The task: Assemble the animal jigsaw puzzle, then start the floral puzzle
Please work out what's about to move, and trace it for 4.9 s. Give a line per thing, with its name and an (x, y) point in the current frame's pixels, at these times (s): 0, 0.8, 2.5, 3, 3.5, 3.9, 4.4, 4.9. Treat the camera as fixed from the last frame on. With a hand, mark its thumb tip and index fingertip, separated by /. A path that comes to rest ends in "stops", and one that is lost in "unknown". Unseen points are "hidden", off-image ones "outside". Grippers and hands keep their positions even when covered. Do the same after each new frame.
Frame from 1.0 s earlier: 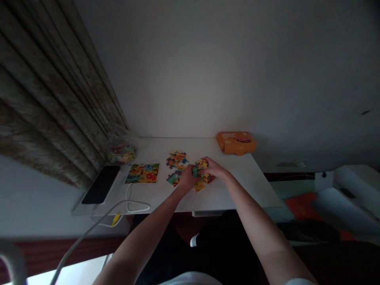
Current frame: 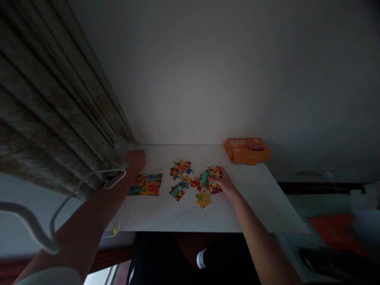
clear plastic bag: (123, 150) hidden (179, 168) (183, 170) (165, 171) (158, 166) (158, 159) (158, 161)
handful of colourful animal puzzle pieces: (211, 175) (211, 175) (200, 174) (188, 172) (173, 170) (160, 168) (160, 161) (159, 163)
right hand: (208, 177)/(214, 169) (208, 176)/(214, 170) (193, 173)/(203, 169) unknown

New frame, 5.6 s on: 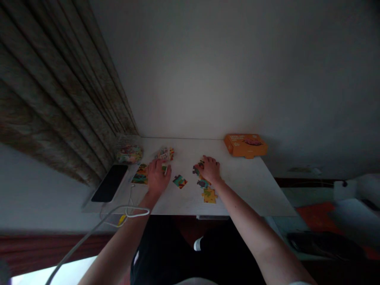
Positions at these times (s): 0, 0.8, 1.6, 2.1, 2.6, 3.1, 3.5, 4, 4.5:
bunch of colourful animal puzzle pieces: (201, 169) (202, 165) (213, 171) (214, 171) (218, 176) (223, 183) (222, 184) (222, 182) (224, 170)
green jigsaw piece: (180, 181) (183, 178) hidden hidden (200, 183) (199, 186) (200, 188) (204, 187) (205, 203)
yellow jigsaw piece: (210, 196) (210, 196) (210, 196) (210, 196) (210, 196) (210, 196) (210, 196) (210, 196) (222, 205)
left hand: (168, 165)/(166, 162) (184, 181)/(187, 171) (194, 177)/(201, 169) unknown
right hand: (195, 165)/(203, 157) (196, 159)/(203, 160) (209, 164)/(211, 165) (214, 180)/(211, 167) unknown

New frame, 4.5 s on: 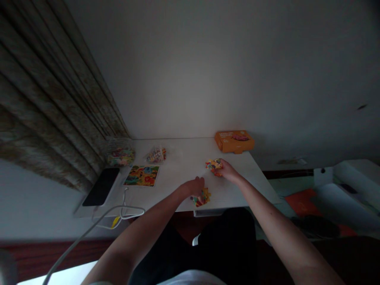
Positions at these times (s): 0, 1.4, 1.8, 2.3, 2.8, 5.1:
clear plastic bag: (156, 154) (156, 154) (156, 154) (160, 155) (157, 158) (131, 134)
bunch of colourful animal puzzle pieces: (214, 166) (200, 169) (175, 155) hidden hidden hidden
green jigsaw piece: (197, 199) (194, 172) hidden hidden hidden hidden
left hand: (201, 205)/(204, 185) (180, 166)/(179, 162) (160, 155)/(160, 157) (164, 164)/(165, 166) (159, 161)/(163, 153) (127, 126)/(123, 122)
right hand: (212, 170)/(214, 165) (199, 167)/(199, 166) (171, 156)/(173, 153) unknown

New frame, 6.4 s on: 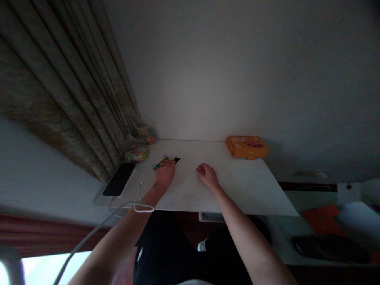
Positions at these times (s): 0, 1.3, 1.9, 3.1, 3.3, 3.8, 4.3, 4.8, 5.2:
folded puzzle picture leaflet: (166, 163) (188, 169) (189, 165) (189, 167) (188, 165) (189, 155) (196, 163) (202, 166) (198, 171)
left hand: (172, 166)/(176, 163) (177, 161)/(176, 165) (176, 161)/(175, 161) (172, 158)/(169, 156) (169, 157)/(165, 157) (182, 169)/(180, 164) (183, 174)/(187, 173) (181, 173)/(185, 163) (190, 164)/(189, 162)
right hand: (198, 169)/(198, 168) (207, 163)/(206, 164) (205, 168)/(201, 171) (207, 162)/(207, 158) (208, 163)/(209, 159) (189, 168)/(193, 156) (214, 161)/(201, 162) (208, 162)/(207, 163) (204, 164)/(205, 163)

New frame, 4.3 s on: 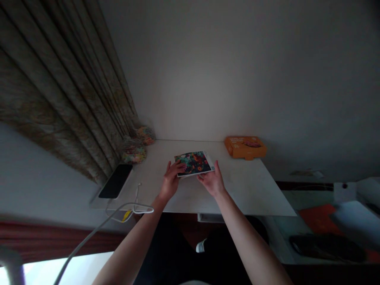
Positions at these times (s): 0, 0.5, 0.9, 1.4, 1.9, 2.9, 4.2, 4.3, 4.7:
folded puzzle picture leaflet: (194, 164) (200, 167) (196, 172) (188, 169) (156, 171) (153, 169) stops
left hand: (181, 175)/(185, 174) (179, 174)/(183, 163) (188, 165)/(187, 162) (177, 168)/(173, 165) (163, 174)/(161, 167) (164, 174)/(161, 167) (206, 179)/(208, 175) stops
right hand: (213, 161)/(200, 162) (206, 163)/(206, 163) (202, 165)/(203, 163) (196, 170)/(199, 170) (166, 168)/(166, 166) (204, 170)/(205, 168) (234, 156)/(240, 149) (236, 156)/(237, 150) (240, 159)/(237, 156)

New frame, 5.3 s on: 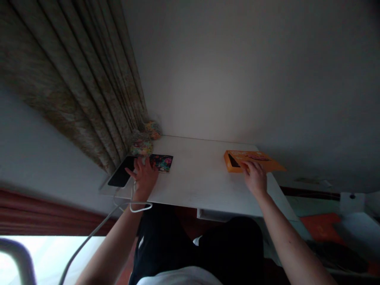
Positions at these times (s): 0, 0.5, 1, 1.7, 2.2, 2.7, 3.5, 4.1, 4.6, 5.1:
orange puzzle box: (247, 162) (241, 167) (242, 171) (240, 170) (241, 171) (241, 172) stops
dark floral puzzle pieces: hidden (238, 170) (238, 170) (238, 170) (238, 170) (238, 170) (238, 170) (244, 172) (247, 172) (251, 171)
left hand: (154, 166)/(148, 157) (163, 170)/(160, 161) (219, 184)/(221, 176) (225, 192)/(228, 178) (225, 193)/(230, 179) (224, 193)/(230, 179) (223, 190)/(228, 181) (234, 178)/(236, 172) (237, 175)/(237, 172) (237, 175)/(239, 169)
right hand: (244, 165)/(242, 163) (245, 157)/(245, 157) (245, 146)/(245, 146) (240, 146)/(243, 138) (230, 151)/(232, 145) (230, 150)/(234, 153) (243, 168)/(249, 166) (238, 163)/(237, 169) (241, 168)/(243, 171) (243, 160)/(238, 169)

